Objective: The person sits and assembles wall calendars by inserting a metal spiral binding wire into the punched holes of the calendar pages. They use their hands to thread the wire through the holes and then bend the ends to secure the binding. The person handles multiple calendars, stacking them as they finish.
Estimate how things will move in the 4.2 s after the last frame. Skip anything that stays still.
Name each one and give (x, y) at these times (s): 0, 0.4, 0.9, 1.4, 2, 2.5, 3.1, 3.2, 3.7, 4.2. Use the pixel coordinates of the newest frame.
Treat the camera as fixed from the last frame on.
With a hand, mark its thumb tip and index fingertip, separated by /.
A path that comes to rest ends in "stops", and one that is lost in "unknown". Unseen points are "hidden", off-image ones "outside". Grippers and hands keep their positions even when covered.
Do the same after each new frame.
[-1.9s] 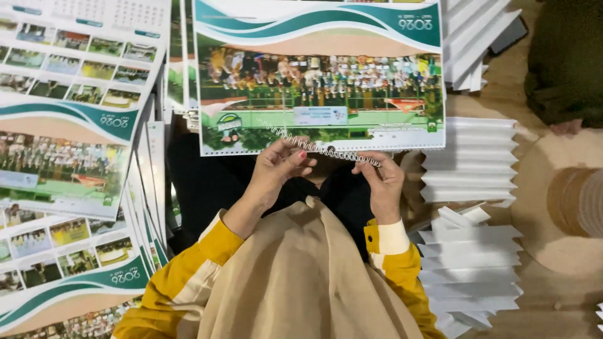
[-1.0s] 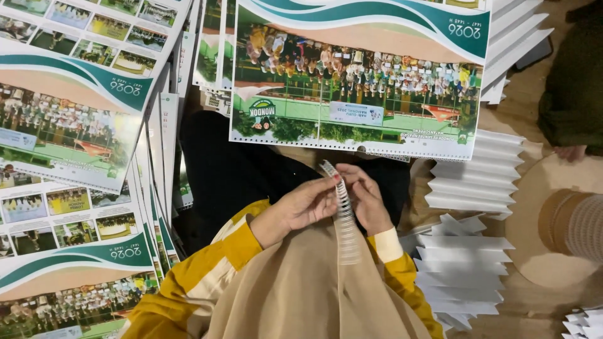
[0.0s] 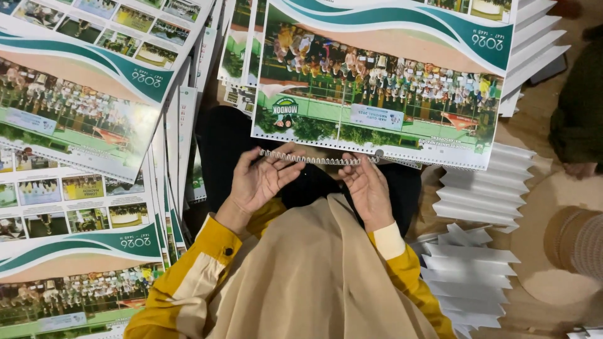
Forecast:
white spiral binding wire: (318, 160) (315, 153) (316, 149) stops
left hand: (258, 150)/(293, 144) (285, 154)/(282, 145) (289, 141)/(289, 143) (289, 141)/(287, 144) (293, 142)/(290, 146) (287, 138)/(285, 143) (281, 136)/(280, 139) (272, 136)/(273, 137) (287, 138)/(280, 139) (299, 140)/(296, 146)
right hand: (365, 158)/(354, 154) (361, 156)/(361, 166) (361, 151)/(361, 163) (359, 152)/(363, 164) (357, 153)/(361, 164) (354, 151)/(357, 164) (354, 149)/(357, 159) (354, 151)/(356, 157) (355, 153)/(356, 154) (343, 145)/(343, 150)

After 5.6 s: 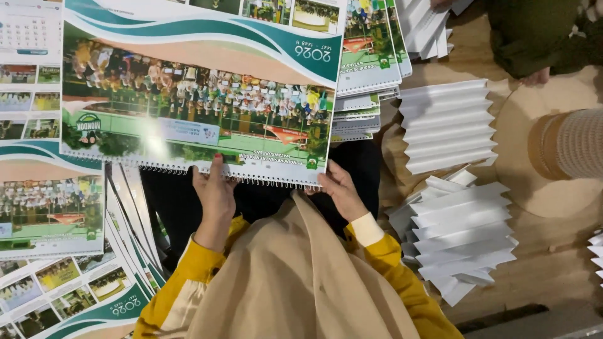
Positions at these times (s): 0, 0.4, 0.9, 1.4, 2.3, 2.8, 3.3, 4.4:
white spiral binding wire: (134, 165) (40, 171) hidden hidden (15, 328) stops
2026 wall calendar: (200, 87) (123, 91) (43, 132) (51, 174) (40, 185) stops
2026 wall calendar: (366, 47) (366, 47) (366, 47) (366, 47) (258, 35) (258, 43) (257, 39) (255, 37)
left hand: (220, 154)/(195, 168) (92, 172)/(53, 174) (58, 291)/(20, 272) (28, 259)/(4, 304) (253, 83)/(272, 51) (267, 105)/(294, 94) (275, 97)/(292, 77) (284, 106)/(293, 81)
right hand: (316, 175)/(311, 158) (368, 161)/(368, 151) (416, 138)/(413, 132) (400, 92)/(404, 81) (419, 81)/(414, 74) (411, 71)/(418, 70) (401, 78)/(410, 73) (383, 76)/(376, 74)

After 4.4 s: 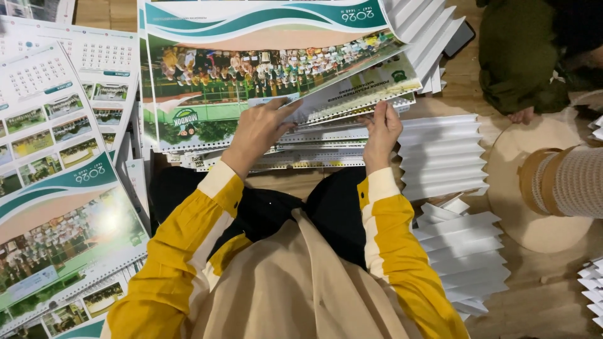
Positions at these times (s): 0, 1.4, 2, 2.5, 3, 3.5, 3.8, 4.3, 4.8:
2026 wall calendar: (271, 64) (274, 64) (276, 62) (269, 54) (264, 57) (247, 49) (249, 49) (261, 53) (265, 57)
left hand: (290, 126)/(300, 104) (292, 111)/(309, 101) (302, 109)/(305, 102) (298, 91)/(300, 89) (302, 107)/(303, 96) (273, 58)/(270, 56) (281, 65)/(278, 66) (298, 92)/(296, 88) (302, 109)/(303, 99)
right hand: (382, 104)/(376, 102) (361, 111)/(358, 108) (365, 109)/(361, 103) (358, 102)/(372, 88) (337, 101)/(356, 86) (344, 114)/(338, 122) (343, 114)/(337, 120) (342, 103)/(351, 94) (331, 99)/(350, 87)

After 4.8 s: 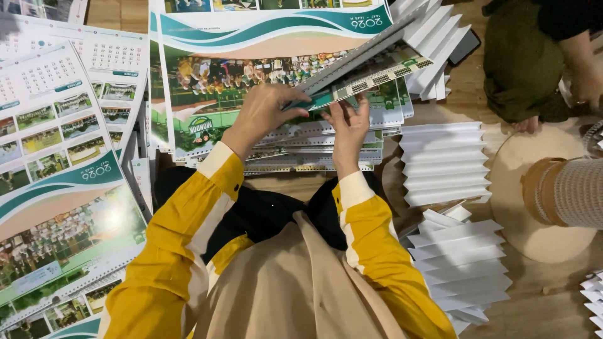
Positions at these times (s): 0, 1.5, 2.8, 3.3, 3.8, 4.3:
2026 wall calendar: (271, 61) (283, 69) (277, 105) (272, 106) (280, 108) (298, 31)
left hand: (307, 113)/(308, 103) (301, 124)/(308, 123) (157, 193)/(160, 178) (167, 152)/(146, 145) (186, 138)/(180, 122) outside
right hand: (336, 104)/(354, 92) (346, 122)/(344, 121) (377, 202)/(352, 191) (377, 150)/(396, 146) (378, 116)/(381, 111) (433, 31)/(446, 33)

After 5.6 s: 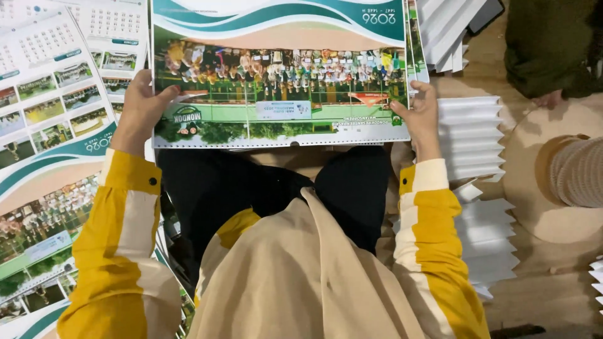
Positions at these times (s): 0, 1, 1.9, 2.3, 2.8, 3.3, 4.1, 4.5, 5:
2026 wall calendar: (280, 71) (280, 74) (278, 70) (281, 71) (284, 81) (286, 81) (286, 78) stops
white accordion-folded paper sheet: (482, 243) (482, 243) (482, 243) (482, 243) (482, 243) (483, 223) (458, 194) (455, 181) (460, 179)
left hand: (164, 89)/(154, 76) (181, 150)/(159, 115) (296, 145)/(297, 154) (293, 141)/(292, 148) (294, 140)/(292, 148) (291, 139)/(288, 151) (293, 140)/(295, 152) (294, 140)/(298, 152) (373, 174)/(374, 158)
right hand: (395, 101)/(416, 81) (393, 141)/(408, 114) (402, 140)/(402, 129) (431, 157)/(430, 152) (449, 250)/(452, 253) (453, 232)/(454, 235) (418, 195)/(426, 200) (422, 181)/(429, 184) (437, 163)/(442, 163)

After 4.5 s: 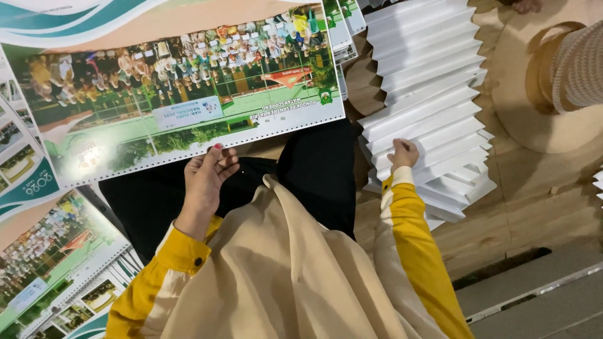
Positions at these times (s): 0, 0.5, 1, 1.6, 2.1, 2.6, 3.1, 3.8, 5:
white spiral binding wire: hidden (384, 139) (272, 148) (288, 196) (295, 150) (291, 136) stops
white accordion-folded paper sheet: (427, 134) (418, 143) stops
left hand: (219, 145)/(228, 156) (304, 172)/(307, 148) (261, 150)/(264, 137) (299, 166)/(308, 177) (247, 158)/(268, 147) (248, 147)/(257, 147) (248, 142)/(255, 148) (249, 141)/(245, 151) (248, 137)/(242, 148)
right hand: (394, 140)/(401, 141) (377, 140)/(383, 139) (339, 137)/(338, 134) (325, 157)/(302, 174) (329, 135)/(320, 130) (325, 120)/(320, 127) (324, 120)/(323, 128) (326, 118)/(321, 125) (316, 126)/(320, 127)

